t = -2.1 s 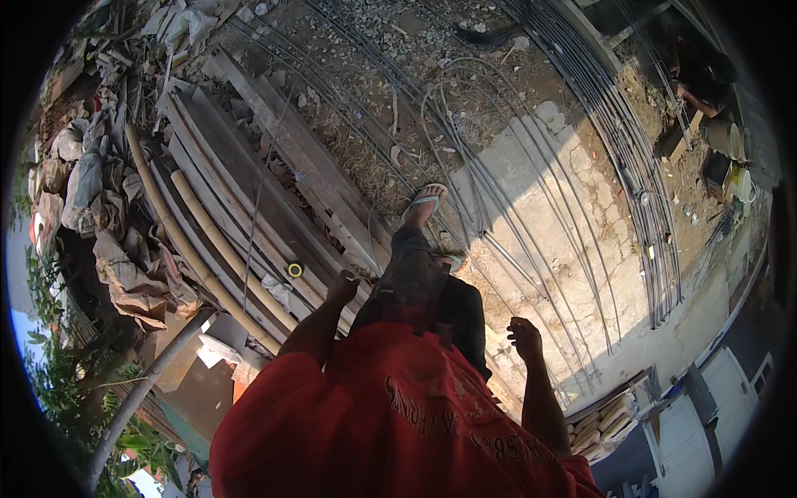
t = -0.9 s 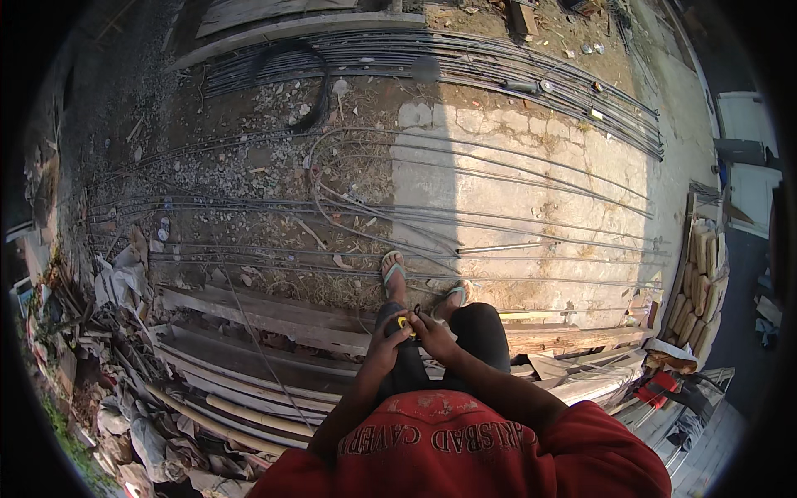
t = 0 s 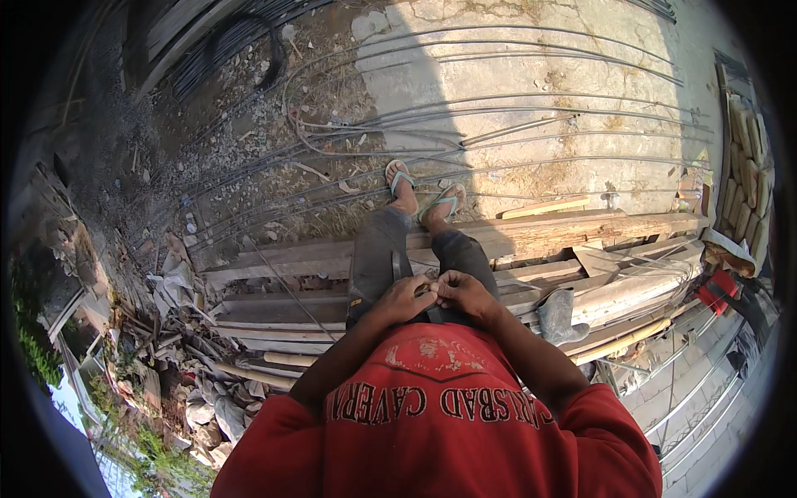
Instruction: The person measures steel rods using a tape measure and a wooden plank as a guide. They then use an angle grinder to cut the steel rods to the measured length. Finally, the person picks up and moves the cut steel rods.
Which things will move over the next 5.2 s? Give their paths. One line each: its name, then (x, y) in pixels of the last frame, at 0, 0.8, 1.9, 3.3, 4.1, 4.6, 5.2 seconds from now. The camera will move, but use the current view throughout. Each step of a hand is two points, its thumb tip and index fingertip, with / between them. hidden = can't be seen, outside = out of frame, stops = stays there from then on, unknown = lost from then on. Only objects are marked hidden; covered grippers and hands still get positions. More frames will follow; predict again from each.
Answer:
yellow and black tape measure: (435, 289) (325, 262) (354, 99) (408, 83) (408, 68) (437, 71) (431, 73)
left hand: (437, 295)/(433, 283) (312, 259)/(308, 259) (353, 95)/(352, 100) (403, 87)/(401, 87) (397, 73)/(394, 74) (434, 72)/(430, 74) (425, 76)/(421, 78)
right hand: (433, 285)/(436, 289) (597, 235)/(592, 234) (460, 128)/(463, 134) (452, 76)/(445, 77) (520, 60)/(517, 59) (533, 63)/(533, 65) (523, 71)/(522, 72)

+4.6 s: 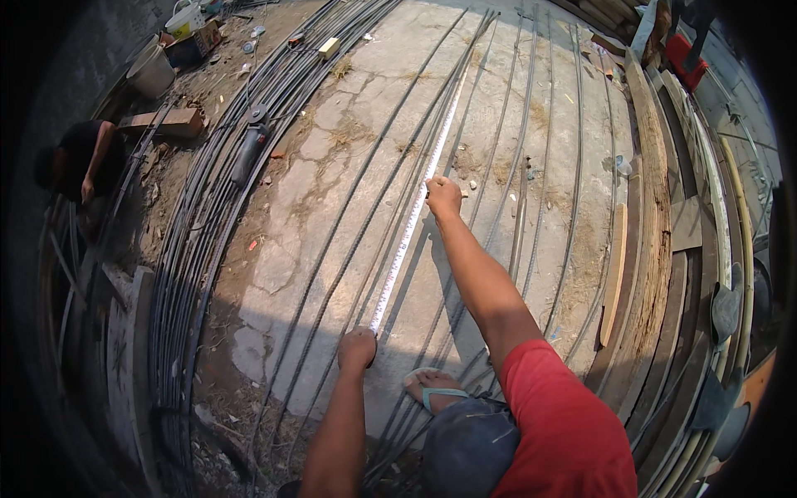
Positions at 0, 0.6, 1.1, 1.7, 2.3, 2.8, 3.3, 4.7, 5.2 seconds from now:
yellow and black tape measure: (369, 342) (367, 356) (365, 341) (367, 334) (332, 381) (295, 440) (297, 453) (298, 445) (300, 445)
left hand: (366, 333)/(366, 335) (366, 348)/(365, 352) (364, 329)/(364, 335) (365, 324)/(365, 328) (333, 369)/(336, 371) (298, 432)/(300, 434) (300, 448)/(302, 448) stops
right hand: (427, 182)/(429, 183) (431, 204)/(431, 205) (428, 180)/(428, 180) (426, 173)/(424, 175) (417, 364)/(419, 360) (420, 379)/(416, 365) (410, 370)/(404, 355) (372, 362)/(369, 353) (389, 340)/(386, 331)

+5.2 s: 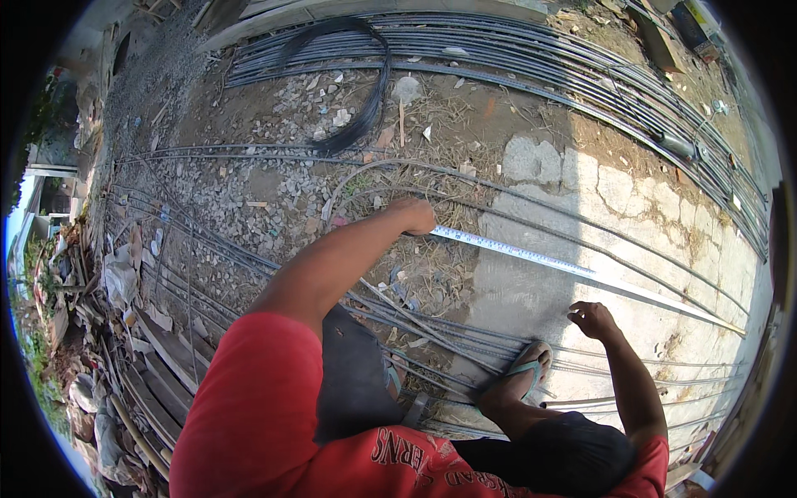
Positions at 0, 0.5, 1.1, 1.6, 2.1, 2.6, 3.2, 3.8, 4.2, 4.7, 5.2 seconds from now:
yellow and black tape measure: (423, 227) (391, 206) (408, 212) (396, 192) (396, 197) (389, 178) (392, 186) (394, 195) (398, 206) (410, 216) (381, 185)
left hand: (425, 223)/(421, 224) (415, 226)/(413, 224) (417, 212)/(413, 211) (405, 195)/(402, 200) (407, 195)/(403, 199) (395, 187)/(393, 187) (408, 191)/(401, 194) (407, 197)/(398, 201) (409, 205)/(402, 202) (416, 216)/(411, 212) (392, 190)/(387, 188)
right hand: (570, 318)/(572, 310) (575, 349)/(578, 343) outside outside outside (472, 492)/(462, 485) (384, 445)/(376, 435) (396, 466)/(389, 457) (607, 349)/(614, 343) (616, 382)/(622, 380) (569, 425)/(579, 425)

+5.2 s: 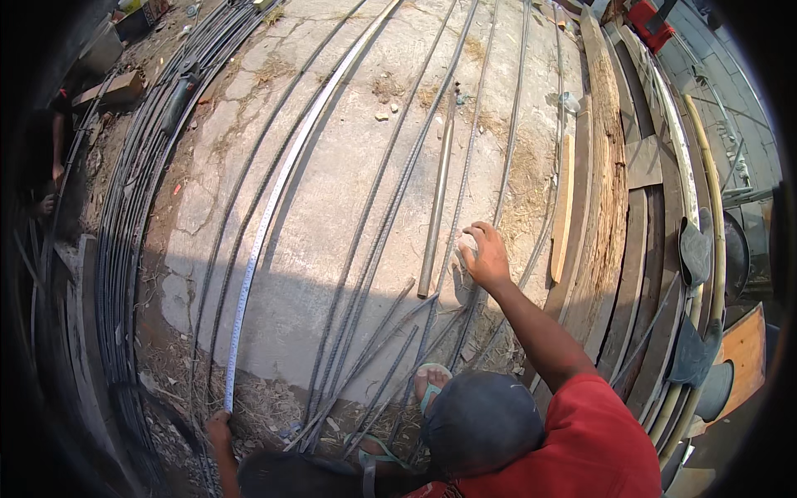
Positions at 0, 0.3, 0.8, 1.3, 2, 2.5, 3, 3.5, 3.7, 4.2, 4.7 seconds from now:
yellow and black tape measure: (225, 421) (227, 420) (226, 417) (238, 410) (236, 417) (241, 415) (242, 415) (250, 419) stops
short wooden plank: (564, 205) (564, 205) (554, 191) (431, 211) (271, 343) (243, 342) (240, 344) (248, 349) (252, 352) (251, 344) (253, 341)
left hand: (228, 414)/(229, 414) (228, 411)/(230, 412) (234, 409)/(235, 409) (241, 407)/(240, 404) (240, 414)/(239, 411) (241, 411)/(243, 411) (242, 411)/(245, 410) (251, 417)/(251, 415) stops
right hand: (464, 251)/(468, 236) (559, 317)/(567, 309) (562, 240)/(570, 243) (501, 263)/(503, 243) (362, 327)/(363, 297) (308, 337)/(312, 309) (311, 339)/(314, 311) (320, 344)/(323, 317) stops

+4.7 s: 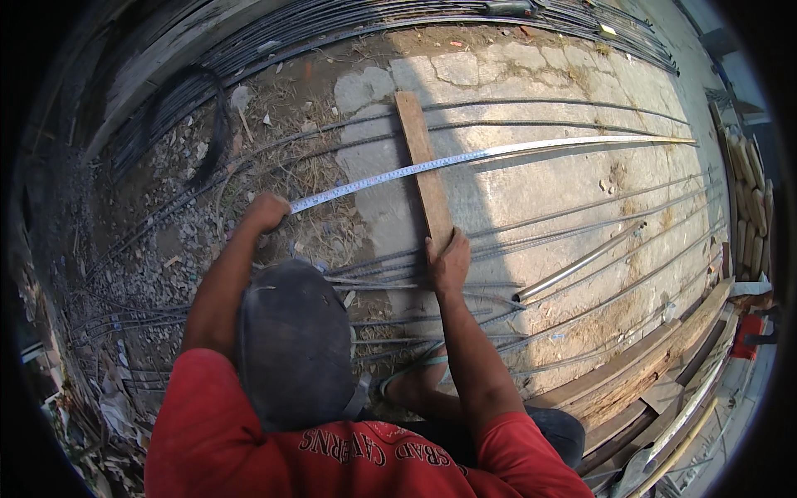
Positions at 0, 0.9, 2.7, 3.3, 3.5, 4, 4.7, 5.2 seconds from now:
yellow and black tape measure: (281, 210) (408, 324) hidden hidden hidden hidden hidden hidden
short wooden plank: (427, 177) (456, 197) (430, 174) (425, 170) (433, 171) (432, 173) (413, 186) (403, 168)
pair of bent steel rods: (442, 115) (442, 115) (442, 115) (431, 102) (438, 102) (439, 65) (418, 96) (411, 101)
single bent steel rod: hidden (462, 164) (462, 164) (448, 164) (457, 167) (454, 163) (429, 163) (429, 163)
left hand: (288, 211)/(285, 208) (451, 331)/(437, 325) (369, 151)/(365, 139) (349, 126)/(353, 112) (353, 124)/(353, 110) (347, 83)/(344, 73) (339, 122)/(335, 113) (348, 172)/(341, 148)
right hand: (428, 239)/(456, 226) (640, 238)/(628, 238) (421, 220)/(450, 197) (424, 219)/(448, 196) (428, 220)/(452, 198) (426, 220)/(451, 198) (415, 233)/(436, 215) (400, 216)/(428, 193)

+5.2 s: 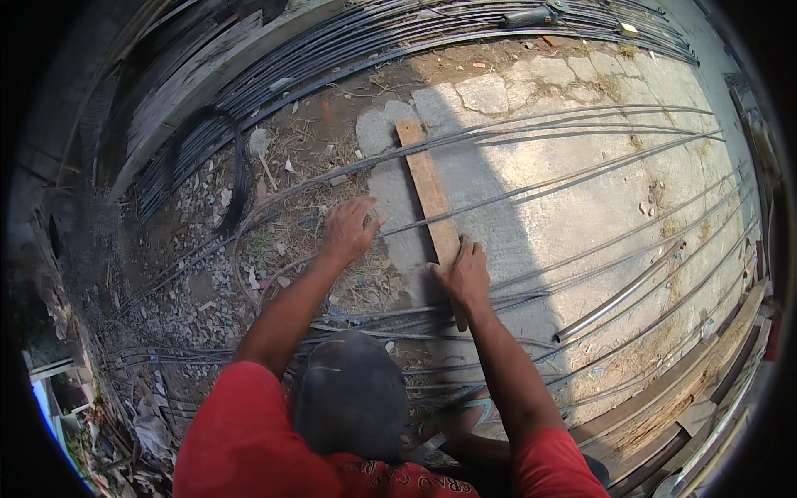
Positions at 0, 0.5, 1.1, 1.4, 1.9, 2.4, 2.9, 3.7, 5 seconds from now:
pair of bent steel rods: (442, 139) (442, 139) (442, 139) (442, 139) (442, 139) (426, 137) (478, 118) (461, 157) (461, 157)
single bent steel rod: (467, 208) (467, 208) (467, 208) (467, 208) (452, 186) (441, 148) (484, 129) (483, 173) (483, 173)
left hand: (378, 220)/(369, 193) (362, 375)/(365, 353) (302, 333)/(281, 318) (259, 326)/(268, 330) (242, 314)/(249, 322) (233, 280)/(230, 282) (384, 172)/(382, 144) (603, 363)/(590, 350) (747, 110)/(742, 111)
right hand: (436, 263)/(465, 236) (448, 259)/(474, 232) (472, 343)/(465, 333) (466, 339)/(460, 330) (463, 365)/(458, 353) (461, 364)/(463, 337) (530, 381)/(532, 364) (554, 483)/(546, 466) (751, 188)/(746, 192)

